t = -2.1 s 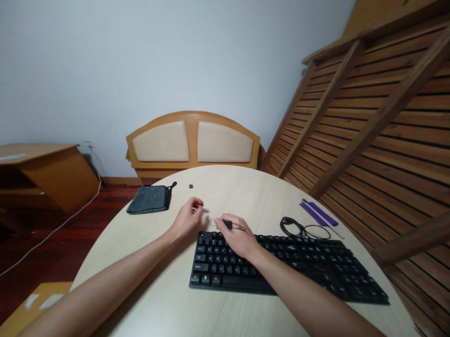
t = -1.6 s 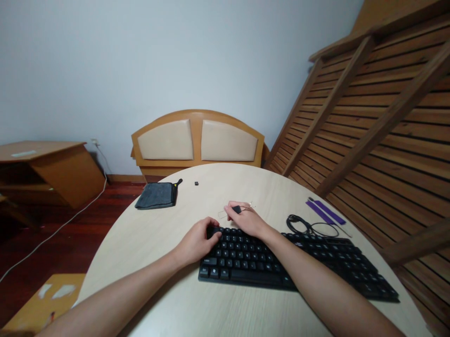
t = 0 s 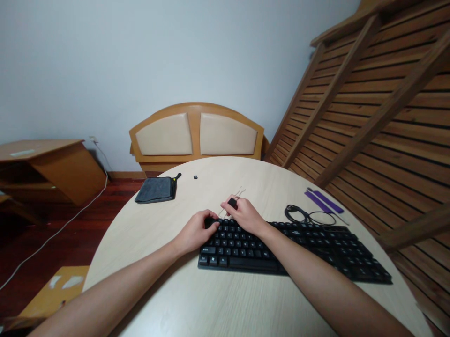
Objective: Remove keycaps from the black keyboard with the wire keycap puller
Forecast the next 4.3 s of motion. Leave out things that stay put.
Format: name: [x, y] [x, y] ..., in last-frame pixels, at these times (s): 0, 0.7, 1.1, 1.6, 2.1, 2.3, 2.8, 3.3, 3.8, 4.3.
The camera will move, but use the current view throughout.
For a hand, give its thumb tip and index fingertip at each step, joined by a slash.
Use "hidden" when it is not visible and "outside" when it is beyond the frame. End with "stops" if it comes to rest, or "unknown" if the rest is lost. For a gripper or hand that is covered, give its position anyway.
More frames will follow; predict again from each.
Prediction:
black keycap: hidden hidden hidden hidden hidden hidden [219, 222] [215, 205] [204, 181] [201, 176]
left hand: [219, 223]/[219, 220] [220, 223]/[222, 222] [221, 223]/[222, 223] [220, 223]/[219, 224] [220, 222]/[219, 224] [220, 222]/[220, 224] [220, 222]/[221, 223] [214, 207]/[214, 207] [205, 182]/[205, 181] [202, 178]/[201, 177]
right hand: [222, 203]/[226, 212] [220, 206]/[222, 209] [221, 206]/[221, 206] [224, 200]/[220, 211] [224, 201]/[222, 214] [224, 201]/[223, 214] [229, 195]/[227, 208] stops

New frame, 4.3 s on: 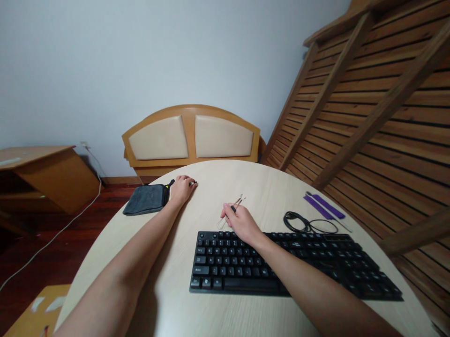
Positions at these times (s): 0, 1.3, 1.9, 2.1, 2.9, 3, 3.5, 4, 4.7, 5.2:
left hand: [197, 184]/[195, 183] [187, 184]/[189, 182] [192, 184]/[195, 180] [192, 183]/[194, 181] [191, 184]/[193, 181] [190, 184]/[192, 179] [188, 184]/[189, 179] [189, 183]/[190, 176] [220, 223]/[223, 223] [219, 225]/[219, 228]
right hand: [224, 204]/[221, 217] [224, 205]/[222, 219] [224, 205]/[222, 219] [224, 205]/[222, 219] [224, 203]/[221, 219] [224, 203]/[220, 218] [224, 203]/[220, 218] [223, 205]/[221, 211] [219, 209]/[220, 211] [218, 212]/[221, 218]

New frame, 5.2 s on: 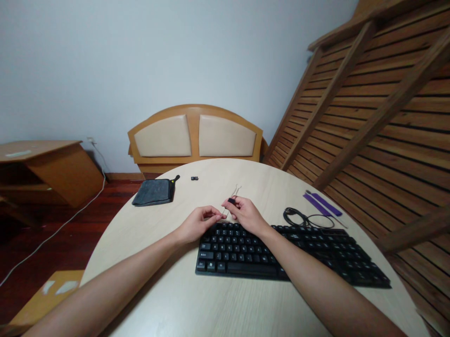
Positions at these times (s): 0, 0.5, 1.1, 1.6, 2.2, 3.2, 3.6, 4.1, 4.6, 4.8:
black keycap: hidden hidden hidden hidden [224, 225] [224, 225] [225, 222] [222, 215] stops
left hand: [223, 216]/[223, 219] [225, 218]/[224, 214] [225, 221]/[224, 217] [223, 226]/[225, 226] [221, 226]/[225, 226] [223, 226]/[225, 226] [225, 224]/[227, 225] [221, 217]/[221, 212] stops
right hand: [223, 204]/[225, 210] [227, 202]/[223, 201] [222, 207]/[221, 204] [223, 209]/[222, 207] [222, 214]/[222, 211] [223, 214]/[227, 220] [223, 210]/[226, 216] [223, 204]/[224, 209] [223, 205]/[224, 212] [223, 206]/[224, 213]

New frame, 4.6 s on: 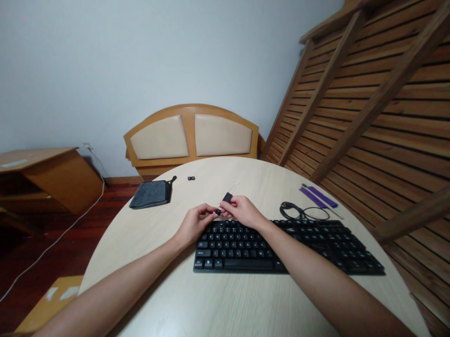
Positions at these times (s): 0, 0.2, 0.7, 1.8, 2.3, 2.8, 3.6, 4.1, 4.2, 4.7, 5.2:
black keycap: [218, 212] [219, 212] [219, 215] [204, 182] [199, 177] [198, 177] stops
left hand: [217, 215]/[219, 213] [217, 214]/[219, 212] [217, 217]/[224, 213] [203, 184]/[205, 182] [199, 179]/[199, 177] [196, 179]/[197, 177] [195, 179]/[196, 177] [195, 179]/[196, 177] [195, 179]/[196, 177] [202, 181]/[202, 177] [222, 219]/[225, 215]

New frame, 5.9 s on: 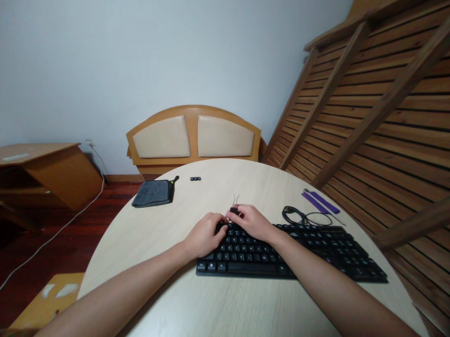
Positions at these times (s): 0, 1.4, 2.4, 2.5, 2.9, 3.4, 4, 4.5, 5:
wire keycap puller: [234, 210] [237, 205] [237, 203] [238, 202] [237, 204] [237, 203] [237, 205] [238, 204] [241, 201]
black keycap: [231, 225] [231, 222] [222, 200] [218, 190] [209, 179] [205, 178] stops
left hand: [226, 226]/[228, 226] [229, 227]/[232, 222] [222, 203]/[223, 200] [218, 193]/[218, 190] [209, 180]/[210, 179] [204, 179]/[204, 178] [203, 179]/[204, 178] [205, 181]/[206, 177] [229, 220]/[233, 217]
right hand: [227, 213]/[229, 223] [228, 210]/[231, 220] [230, 204]/[229, 216] [229, 204]/[228, 215] [229, 204]/[230, 217] [229, 203]/[231, 220] [230, 204]/[227, 216] [231, 202]/[229, 214] [234, 203]/[232, 211]

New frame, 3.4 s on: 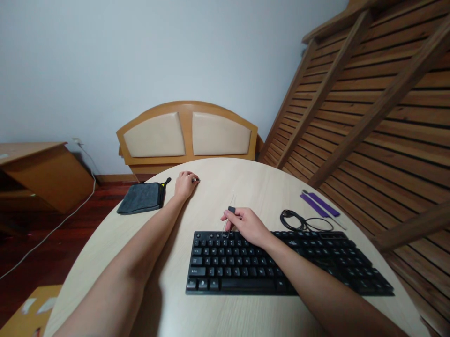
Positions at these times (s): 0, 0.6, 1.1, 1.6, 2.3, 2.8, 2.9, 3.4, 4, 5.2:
wire keycap puller: [231, 210] [232, 211] [233, 209] [236, 206] [234, 220] [236, 214] [236, 215] [240, 211] stops
black keycap: hidden hidden hidden hidden [231, 236] [231, 234] [231, 234] [229, 229] [228, 226] [232, 232]
left hand: [198, 181]/[198, 179] [196, 181]/[197, 179] [199, 182]/[200, 178] [223, 227]/[227, 223] [224, 234]/[227, 235] [230, 236]/[229, 233] [231, 236]/[230, 233] [229, 233]/[231, 230] [227, 230]/[229, 223] [230, 236]/[238, 230]
right hand: [223, 210]/[226, 228] [224, 210]/[221, 222] [225, 209]/[223, 220] [228, 210]/[227, 217] [226, 225]/[231, 235] [229, 219]/[232, 230] [229, 218]/[232, 230] [231, 214]/[229, 221] [232, 214]/[229, 224] [232, 215]/[230, 218]

